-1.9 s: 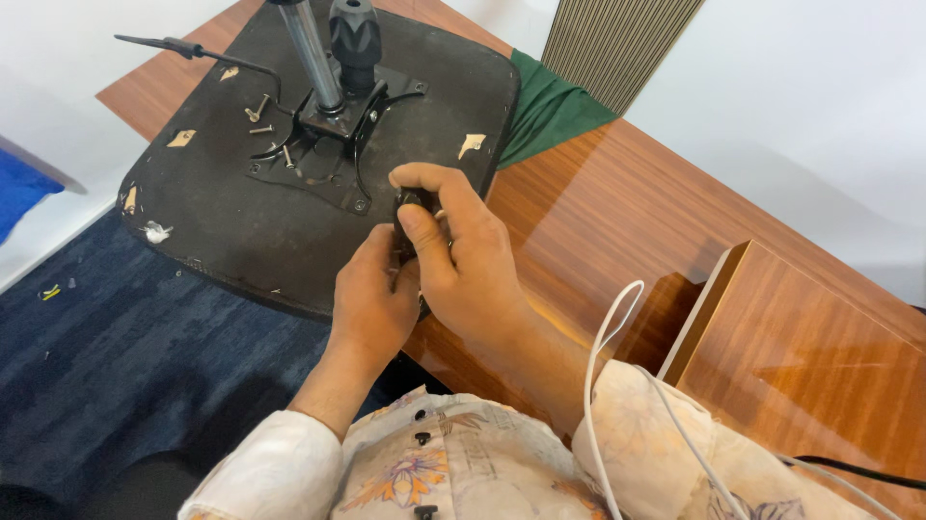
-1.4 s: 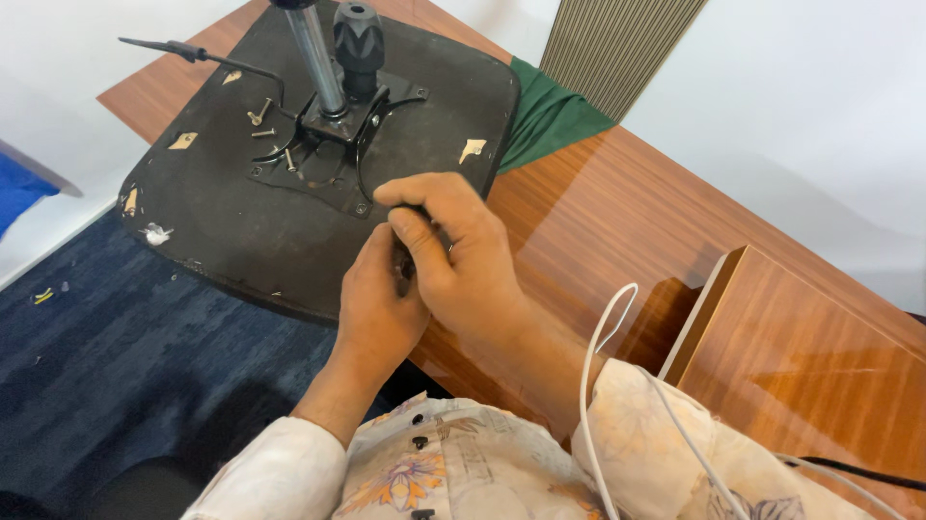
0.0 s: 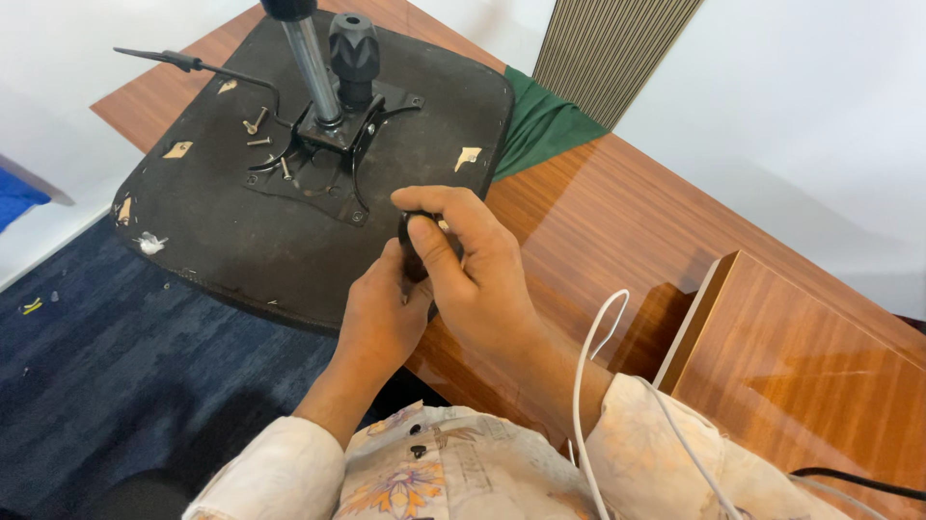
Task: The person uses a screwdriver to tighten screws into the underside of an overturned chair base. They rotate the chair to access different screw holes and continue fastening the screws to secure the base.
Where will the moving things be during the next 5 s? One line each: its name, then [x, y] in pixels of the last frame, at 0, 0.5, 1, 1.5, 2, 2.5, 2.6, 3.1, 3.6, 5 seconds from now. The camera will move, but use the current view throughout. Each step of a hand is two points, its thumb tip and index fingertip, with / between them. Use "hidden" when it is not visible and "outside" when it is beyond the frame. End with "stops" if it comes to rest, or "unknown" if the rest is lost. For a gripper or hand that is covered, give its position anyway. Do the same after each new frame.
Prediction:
right hand: [413, 226]/[400, 200] [420, 228]/[408, 195] [420, 232]/[409, 206] [424, 226]/[410, 207] [405, 251]/[383, 212] [428, 231]/[417, 198] [425, 231]/[412, 203] [425, 239]/[412, 209] [414, 242]/[402, 207] [400, 260]/[391, 219]

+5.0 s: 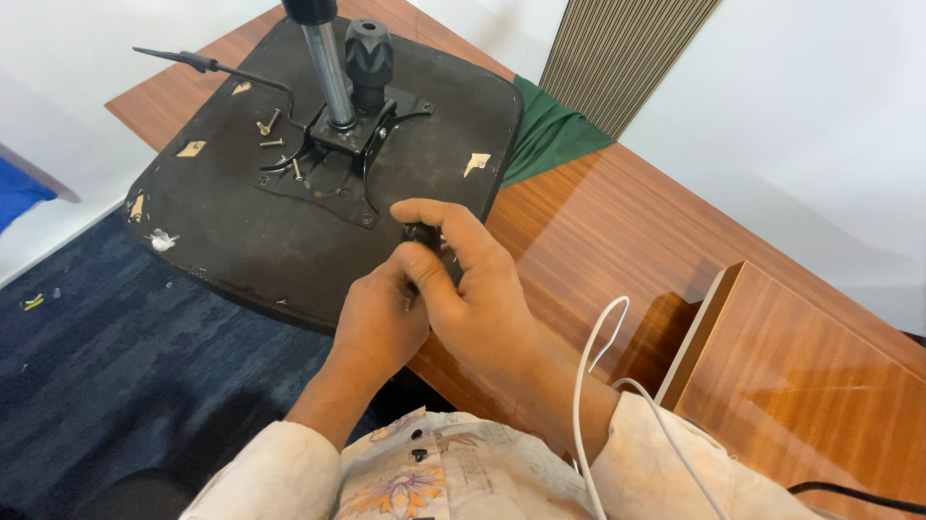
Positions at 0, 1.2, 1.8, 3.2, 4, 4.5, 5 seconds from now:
black-handled screwdriver: [418, 251] [422, 260] [420, 263] [414, 252] [410, 270] [403, 263] [398, 259]
left hand: [434, 282]/[428, 270] [435, 279]/[420, 273] [442, 281]/[417, 267] [430, 283]/[427, 265] [426, 286]/[421, 267] [424, 279]/[413, 273] [425, 285]/[406, 274]
right hand: [407, 258]/[399, 218] [399, 260]/[398, 225] [404, 262]/[393, 232] [410, 253]/[405, 213] [394, 266]/[384, 240] [411, 259]/[392, 223] [411, 256]/[386, 221]

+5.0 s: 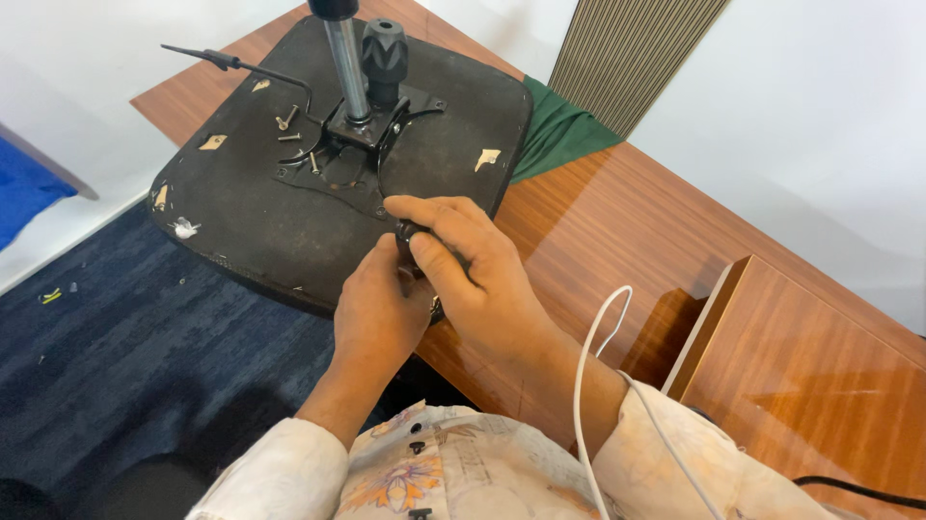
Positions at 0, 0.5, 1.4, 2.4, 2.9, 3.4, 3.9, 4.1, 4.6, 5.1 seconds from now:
black-handled screwdriver: [407, 247] [424, 238] [426, 248] [415, 250] [413, 248] [418, 245] [424, 236] [423, 239] [439, 232] [428, 242]
left hand: [433, 275]/[414, 263] [438, 267]/[420, 257] [444, 273]/[441, 252] [445, 275]/[431, 250] [448, 264]/[424, 245] [433, 274]/[428, 256] [428, 269]/[420, 253] [434, 267]/[420, 249] [443, 268]/[420, 253] [437, 268]/[424, 246]
right hand: [420, 243]/[395, 208] [424, 234]/[415, 195] [405, 244]/[402, 211] [391, 258]/[403, 210] [398, 244]/[393, 212] [402, 241]/[401, 208] [414, 232]/[417, 196] [413, 239]/[411, 200] [425, 229]/[434, 188] [413, 233]/[415, 206]

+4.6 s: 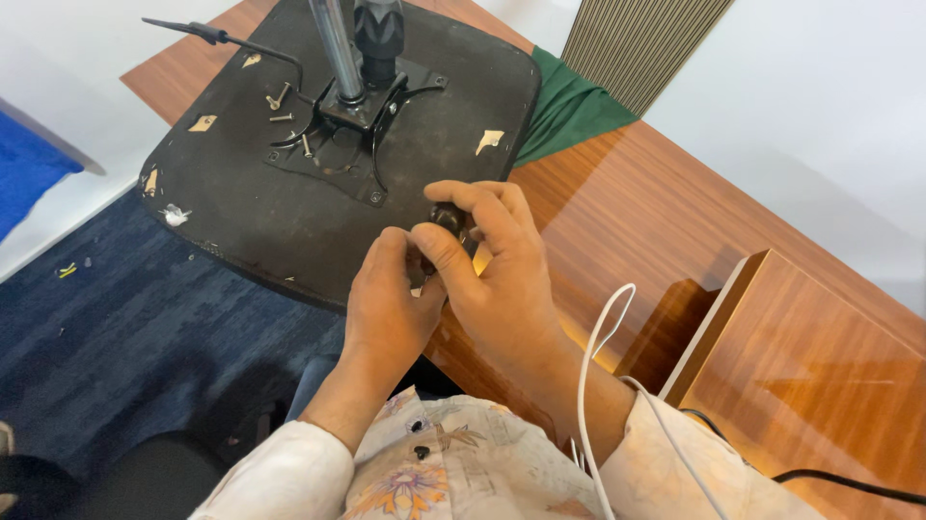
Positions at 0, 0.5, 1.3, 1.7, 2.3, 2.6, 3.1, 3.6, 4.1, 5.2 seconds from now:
black-handled screwdriver: [440, 234] [428, 245] [423, 254] [426, 243] [431, 252] [438, 249] [431, 242] [433, 237] [429, 245] [432, 231]
left hand: [443, 269]/[420, 253] [438, 269]/[424, 246] [445, 279]/[417, 267] [440, 268]/[428, 257] [457, 270]/[429, 242] [469, 273]/[449, 247] [451, 272]/[437, 252] [451, 275]/[434, 253] [444, 271]/[425, 260] [448, 271]/[443, 236]
right hand: [424, 234]/[434, 190] [412, 239]/[414, 210] [394, 255]/[390, 208] [410, 248]/[418, 187] [403, 242]/[401, 222] [409, 247]/[413, 215] [430, 242]/[430, 209] [429, 233]/[431, 203] [422, 237]/[415, 212] [424, 234]/[426, 201]

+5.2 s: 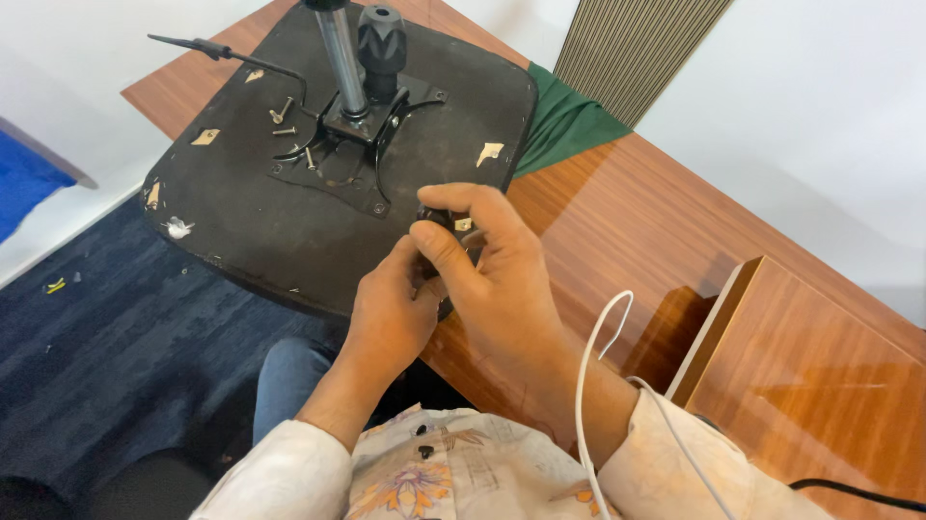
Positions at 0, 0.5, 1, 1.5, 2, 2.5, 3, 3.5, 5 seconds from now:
black-handled screwdriver: [431, 237] [434, 246] [435, 255] [426, 252] [427, 258] [418, 242] [422, 247] [413, 262] [417, 263]
left hand: [446, 276]/[441, 242] [459, 282]/[432, 268] [447, 283]/[437, 253] [447, 278]/[435, 260] [443, 270]/[443, 249] [435, 266]/[426, 251] [441, 275]/[417, 265] [432, 273]/[425, 252] [437, 275]/[419, 248]
right hand: [424, 239]/[425, 206] [438, 235]/[429, 207] [418, 237]/[421, 222] [430, 231]/[422, 214] [425, 251]/[417, 226] [405, 231]/[413, 208] [401, 247]/[404, 207] [383, 270]/[375, 243] [399, 252]/[396, 235]

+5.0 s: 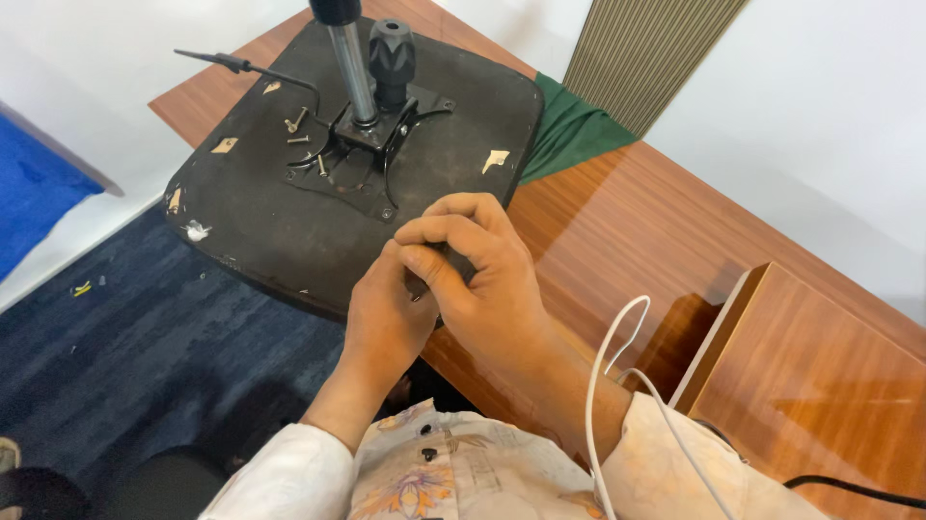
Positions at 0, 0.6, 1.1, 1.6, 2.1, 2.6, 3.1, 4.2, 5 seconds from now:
black-handled screwdriver: [424, 264] [432, 245] [424, 245] [430, 242] [422, 245] [437, 240] [445, 240] [443, 241] [431, 253]
left hand: [443, 277]/[426, 251] [454, 277]/[445, 258] [447, 275]/[437, 255] [446, 282]/[432, 262] [446, 275]/[432, 258] [450, 275]/[440, 257] [455, 277]/[442, 240] [456, 277]/[442, 259] [453, 277]/[429, 267]
right hand: [407, 252]/[404, 236] [432, 242]/[425, 207] [434, 242]/[423, 211] [434, 233]/[428, 202] [430, 237]/[419, 211] [449, 227]/[442, 202] [457, 229]/[439, 203] [447, 239]/[440, 206] [420, 252]/[423, 219]

